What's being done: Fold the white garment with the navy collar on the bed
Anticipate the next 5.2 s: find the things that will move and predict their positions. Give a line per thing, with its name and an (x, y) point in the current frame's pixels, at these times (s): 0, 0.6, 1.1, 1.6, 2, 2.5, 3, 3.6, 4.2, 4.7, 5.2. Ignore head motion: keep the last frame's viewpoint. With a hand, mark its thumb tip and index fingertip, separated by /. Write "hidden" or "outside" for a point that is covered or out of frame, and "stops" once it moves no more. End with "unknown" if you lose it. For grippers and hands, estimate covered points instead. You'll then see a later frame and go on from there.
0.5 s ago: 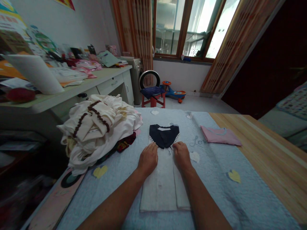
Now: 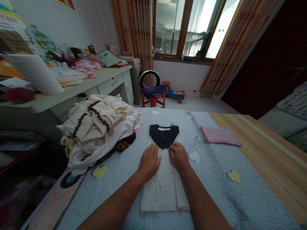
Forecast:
left hand: (159, 157)/(159, 147) (158, 157)/(159, 156) (160, 163)/(161, 154) (161, 164)/(162, 153) (161, 164)/(162, 154) (161, 164)/(162, 154) (172, 157)/(175, 148) (173, 155)/(173, 145) (171, 154)/(172, 146) (171, 154)/(171, 146) (167, 149)/(168, 146)
right hand: (173, 149)/(168, 150) (176, 149)/(171, 145) (173, 148)/(171, 149) (171, 149)/(168, 150) (178, 148)/(173, 144) (174, 148)/(174, 146) (177, 147)/(174, 142) (179, 141)/(176, 139) (171, 140)/(172, 133) (171, 135)/(176, 129) (170, 137)/(169, 130)

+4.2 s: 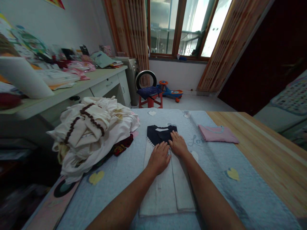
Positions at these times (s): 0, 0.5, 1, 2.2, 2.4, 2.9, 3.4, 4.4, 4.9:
left hand: (170, 155)/(170, 146) (170, 155)/(170, 146) (165, 151)/(167, 147) (160, 148)/(164, 146) (156, 147)/(161, 144) (152, 137)/(155, 132) (153, 136)/(153, 130) (158, 137)/(161, 134) (159, 137)/(161, 134)
right hand: (169, 141)/(170, 133) (169, 135)/(174, 129) (168, 137)/(167, 131) (167, 135)/(169, 128) (165, 139)/(162, 136) (164, 141)/(161, 139) (164, 142)/(158, 138) (164, 142)/(160, 140) (164, 149)/(161, 140)

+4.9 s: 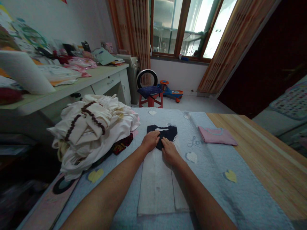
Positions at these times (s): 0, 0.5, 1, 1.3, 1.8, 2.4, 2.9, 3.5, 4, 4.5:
left hand: (159, 137)/(161, 134) (160, 140)/(161, 134) (158, 154)/(156, 143) (161, 169)/(157, 154) (155, 170)/(159, 164) (152, 174)/(159, 171) (145, 171)/(153, 164) (144, 171)/(152, 164) (148, 171)/(155, 163) (152, 153)/(156, 149)
right hand: (163, 149)/(161, 140) (167, 159)/(162, 145) (170, 158)/(165, 147) (170, 157)/(165, 148) (170, 157)/(165, 152) (168, 165)/(162, 158) (159, 170)/(160, 169) (153, 167)/(155, 169) (157, 168)/(156, 164) (156, 170)/(157, 164)

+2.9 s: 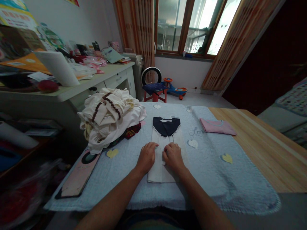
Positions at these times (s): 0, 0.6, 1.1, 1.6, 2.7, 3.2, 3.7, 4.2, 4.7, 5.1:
left hand: (152, 152)/(159, 146) (152, 152)/(158, 147) (154, 152)/(160, 147) (158, 139)/(161, 136) (162, 133)/(162, 133) (160, 138)/(162, 132) (157, 145)/(158, 138) (159, 156)/(161, 146) (160, 161)/(161, 150) (161, 168)/(162, 154)

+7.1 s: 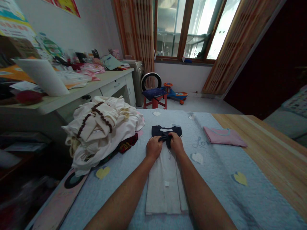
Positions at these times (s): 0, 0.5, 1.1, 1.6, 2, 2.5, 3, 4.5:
left hand: (161, 140)/(162, 137) (154, 135)/(156, 136) (165, 141)/(165, 138) (156, 140)/(160, 135) (162, 143)/(162, 136) (159, 139)/(160, 134) (161, 138)/(158, 131) (161, 139)/(163, 135)
right hand: (172, 139)/(167, 134) (166, 139)/(165, 135) (169, 139)/(167, 131) unknown

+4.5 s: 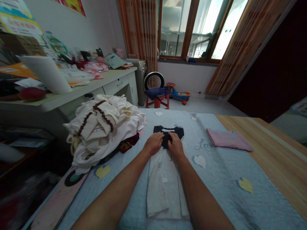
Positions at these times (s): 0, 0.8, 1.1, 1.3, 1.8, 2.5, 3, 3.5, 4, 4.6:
left hand: (162, 140)/(165, 135) (166, 142)/(168, 136) (166, 143)/(169, 137) (166, 143)/(169, 137) (167, 144)/(169, 139) (168, 152)/(167, 146) (165, 149)/(168, 148) (164, 143)/(166, 142) (163, 139)/(164, 133) (165, 138)/(163, 131)

